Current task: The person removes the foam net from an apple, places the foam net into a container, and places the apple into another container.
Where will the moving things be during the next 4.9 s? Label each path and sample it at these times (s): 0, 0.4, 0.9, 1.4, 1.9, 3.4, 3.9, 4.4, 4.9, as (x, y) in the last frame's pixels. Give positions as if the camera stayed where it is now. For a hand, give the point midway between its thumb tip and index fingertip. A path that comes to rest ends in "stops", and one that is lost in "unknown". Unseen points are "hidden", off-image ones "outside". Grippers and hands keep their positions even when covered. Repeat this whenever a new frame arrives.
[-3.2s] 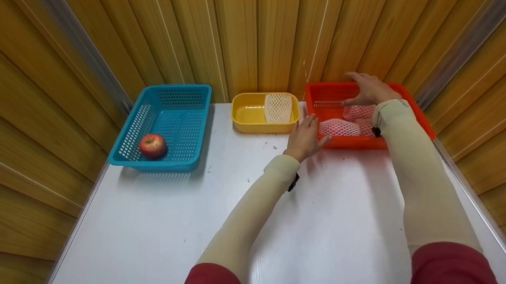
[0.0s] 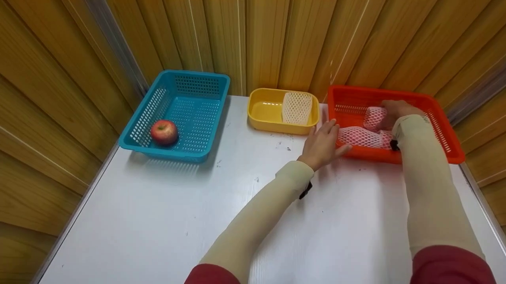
red apple: hidden (381, 113) (384, 107) (386, 105) (390, 104) (385, 105) (375, 106) (360, 107) (339, 110)
white foam net: hidden (378, 113) (382, 106) (384, 104) (388, 104) (382, 105) (373, 105) (357, 107) (337, 110)

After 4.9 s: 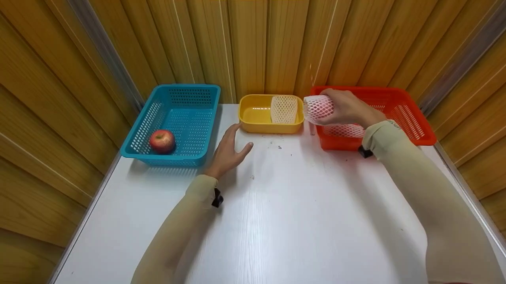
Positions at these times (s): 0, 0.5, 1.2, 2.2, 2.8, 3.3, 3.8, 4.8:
red apple: (320, 108) (305, 113) (286, 125) (273, 143) stops
white foam net: (318, 108) (302, 113) (283, 125) (270, 143) stops
right hand: (322, 112) (305, 118) (287, 128) (273, 145) stops

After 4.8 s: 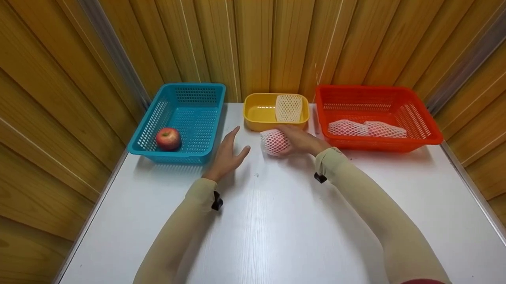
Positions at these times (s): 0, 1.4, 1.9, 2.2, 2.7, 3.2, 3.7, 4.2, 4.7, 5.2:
red apple: (275, 142) (277, 142) (278, 142) (279, 141) (281, 141) (278, 141) (275, 142) (267, 142) (261, 144) (259, 144)
white foam net: (275, 142) (280, 142) (282, 142) (286, 141) (292, 142) (290, 142) (287, 142) (281, 142) (275, 143) (271, 142)
left hand: (249, 139) (269, 143) (273, 141) (280, 142) (287, 141) (285, 141) (282, 142) (274, 143) (269, 144) (266, 145)
right hand: (278, 142) (289, 140) (294, 140) (298, 140) (302, 141) (303, 142) (295, 143) (287, 145) stops

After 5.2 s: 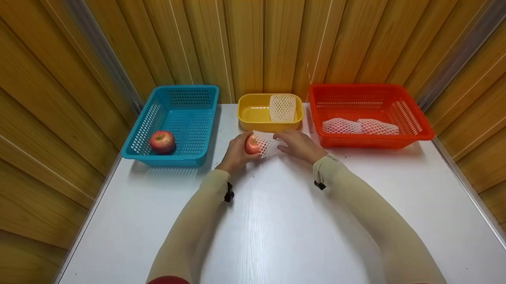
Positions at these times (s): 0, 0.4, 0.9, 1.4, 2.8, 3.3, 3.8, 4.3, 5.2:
white foam net: (266, 143) (265, 142) (271, 132) (271, 115) (254, 101) (252, 107) stops
right hand: (279, 147) (279, 144) (281, 125) (278, 115) (263, 105) (260, 114) (260, 116) (262, 117) (261, 120)

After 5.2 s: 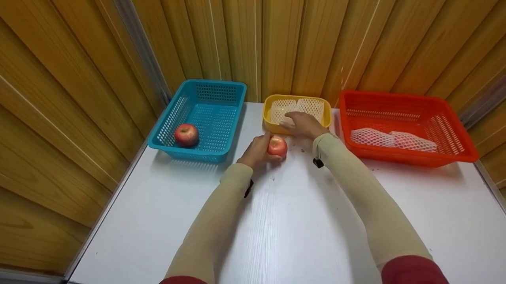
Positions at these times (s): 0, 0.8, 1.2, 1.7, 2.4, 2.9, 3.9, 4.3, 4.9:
red apple: (277, 147) (278, 149) (277, 149) (268, 134) (246, 112) (230, 107) (214, 112) (210, 114) (208, 119)
left hand: (283, 148) (287, 151) (289, 148) (276, 138) (254, 116) (238, 110) (222, 116) (218, 117) (217, 121)
right hand: (287, 122) (289, 126) (289, 125) (288, 127) (277, 129) (270, 130) (253, 132) (242, 135) (231, 136)

